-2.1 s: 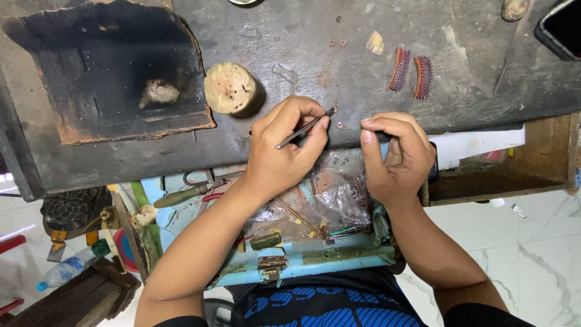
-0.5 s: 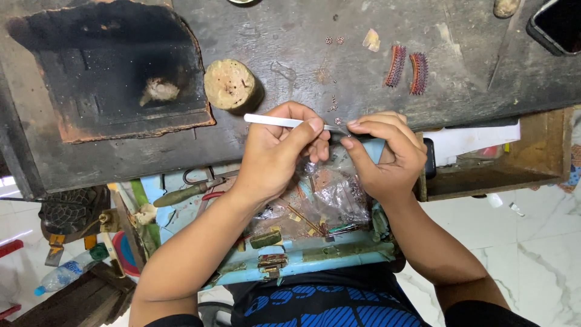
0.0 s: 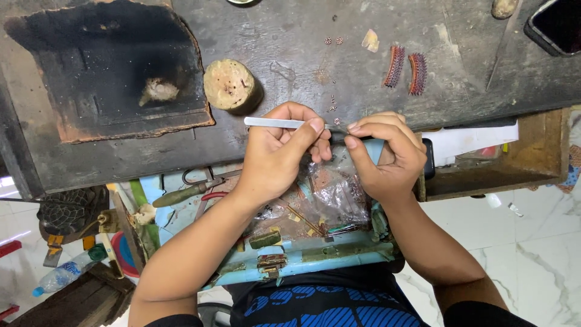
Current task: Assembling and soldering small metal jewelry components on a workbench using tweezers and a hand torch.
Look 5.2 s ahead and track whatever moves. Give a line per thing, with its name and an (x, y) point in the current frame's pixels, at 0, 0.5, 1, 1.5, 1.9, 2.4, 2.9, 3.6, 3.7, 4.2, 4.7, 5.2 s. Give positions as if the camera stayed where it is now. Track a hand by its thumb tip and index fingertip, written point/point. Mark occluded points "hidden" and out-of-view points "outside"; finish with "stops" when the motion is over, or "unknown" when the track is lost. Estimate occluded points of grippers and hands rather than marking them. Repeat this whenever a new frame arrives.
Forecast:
metal tweezers: (292, 124) (279, 145) (271, 169) (281, 179) (283, 178) (291, 160) (306, 155) (304, 155) (308, 157) (312, 158) stops
left hand: (318, 121)/(321, 121) (308, 138)/(309, 144) (304, 163)/(299, 163) (319, 178)/(311, 174) (320, 175)/(312, 171) (319, 140)/(309, 145) (324, 135)/(318, 141) (321, 132)/(316, 142) (325, 136)/(321, 143) (329, 141)/(325, 144) stops
right hand: (345, 132)/(353, 134) (345, 153)/(354, 144) (357, 157)/(362, 153) (361, 164)/(362, 156) (361, 167)/(357, 161) (377, 131)/(377, 127) (381, 114)/(379, 111) (382, 114)/(379, 111) (382, 114)/(379, 111) (382, 115)/(380, 112) (381, 115)/(379, 112) (347, 115)/(353, 119)

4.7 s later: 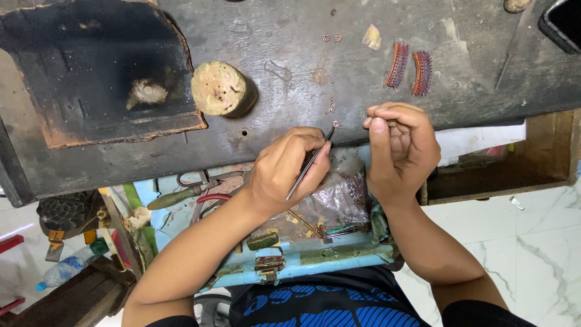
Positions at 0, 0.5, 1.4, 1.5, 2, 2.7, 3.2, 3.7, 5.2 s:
metal tweezers: (310, 163) (310, 163) (318, 165) (318, 165) (315, 165) (299, 170) (322, 162) stops
left hand: (327, 146)/(322, 148) (326, 144)/(320, 149) (331, 146)/(324, 152) (331, 147)/(324, 151) (332, 146)/(326, 149) (295, 189)/(306, 180) (317, 185)/(326, 178) (312, 191)/(320, 184) (312, 189)/(320, 183)
right hand: (382, 118)/(380, 114) (346, 118)/(352, 122) (344, 118)/(352, 122) (344, 118)/(351, 122) (344, 116)/(353, 117) (356, 133)/(351, 120) (349, 140)/(357, 124) (349, 139)/(352, 128) (356, 138)/(357, 128)

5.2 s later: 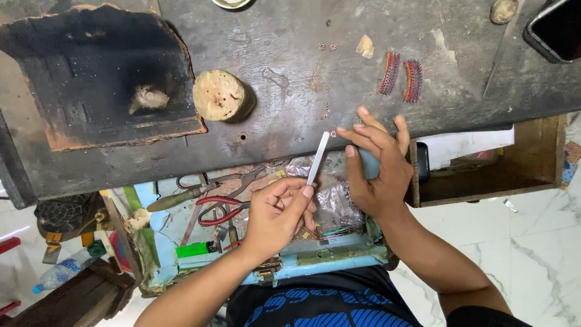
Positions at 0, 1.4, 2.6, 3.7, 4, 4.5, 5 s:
metal tweezers: (315, 169) (324, 162) (318, 172) (328, 160) (314, 165) (327, 160) (313, 164)
left hand: (308, 192)/(316, 186) (318, 186)/(326, 179) (312, 197)/(320, 189) (320, 183)/(327, 177) (307, 192)/(314, 182) (320, 187)/(327, 179) (306, 191)/(315, 182)
right hand: (349, 143)/(351, 134) (362, 139)/(369, 130) (354, 142)/(359, 129) (358, 139)/(366, 129) (356, 141)/(363, 131) (358, 142)/(369, 133) (355, 143)/(369, 131)

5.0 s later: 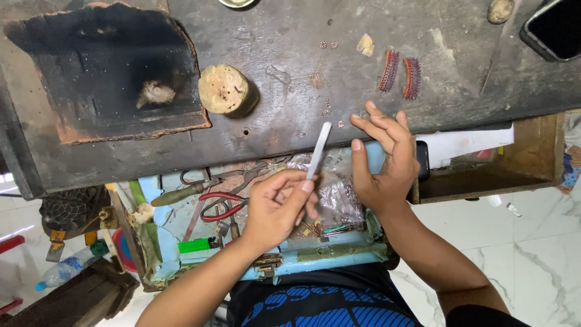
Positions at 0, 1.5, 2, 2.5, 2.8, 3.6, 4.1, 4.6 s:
metal tweezers: (315, 161) (274, 218) stops
tiny copper flower-shaped jewelry piece: (340, 124) (340, 124) (342, 132) (344, 136) (346, 140) (330, 141) (258, 154) (260, 152)
small round flux bowl: (236, 2) (236, 2) outside (173, 70) (139, 121) (199, 156) stops
thin red-handled applicator: hidden outside outside (166, 68) (122, 126) (187, 161) (185, 163) (180, 164)
left hand: (308, 186)/(316, 177) (169, 154)/(172, 143) (242, 27)/outside unknown
right hand: (355, 137)/(369, 126) (341, 149)/(346, 114) (342, 152)/(341, 116) (342, 151)/(339, 116) (343, 150)/(338, 116) (320, 147)/(318, 118) (237, 168)/(233, 151) (243, 158)/(242, 151)

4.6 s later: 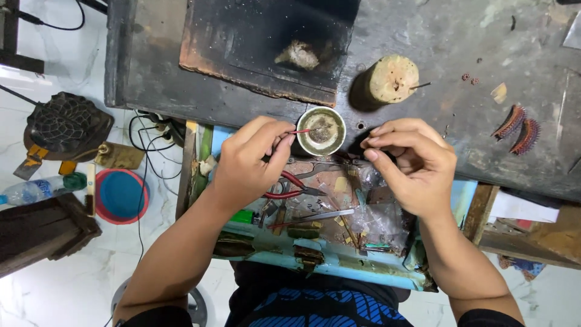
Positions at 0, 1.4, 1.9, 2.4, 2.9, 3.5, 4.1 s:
tiny copper flower-shaped jewelry piece: (373, 149) (361, 145) stops
thin red-handled applicator: (304, 131) (303, 134) (302, 133) (302, 134) (304, 134) (308, 134) (328, 147)
left hand: (289, 136)/(294, 130) (288, 137)/(295, 139) (286, 135)/(292, 140) (290, 136)/(294, 138) (291, 134)/(295, 137) (292, 134)/(296, 136) (309, 150)/(315, 151)
right hand: (368, 149)/(374, 142) (358, 148)/(368, 142) (357, 148)/(367, 142) (357, 149)/(366, 143) (356, 150)/(365, 144) (356, 151)/(365, 143) (360, 153)/(369, 141)

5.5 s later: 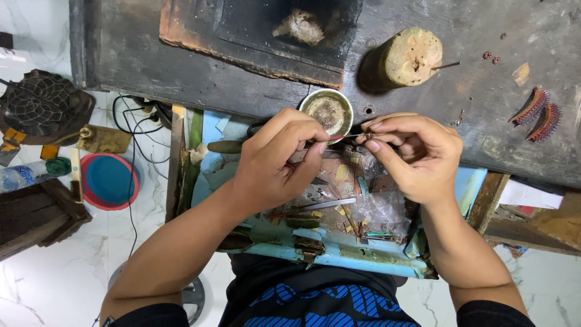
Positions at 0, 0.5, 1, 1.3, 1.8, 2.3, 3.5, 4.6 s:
thin red-handled applicator: (340, 136) (339, 136) (341, 137) (342, 138) (342, 137) (341, 138) (311, 119) (342, 140)
left hand: (320, 138)/(327, 140) (318, 138)/(324, 139) (320, 137)/(328, 139) (321, 138)/(328, 141) (320, 138)/(328, 142) (323, 139)/(331, 141) (295, 121)/(300, 125) (322, 142)/(328, 144)

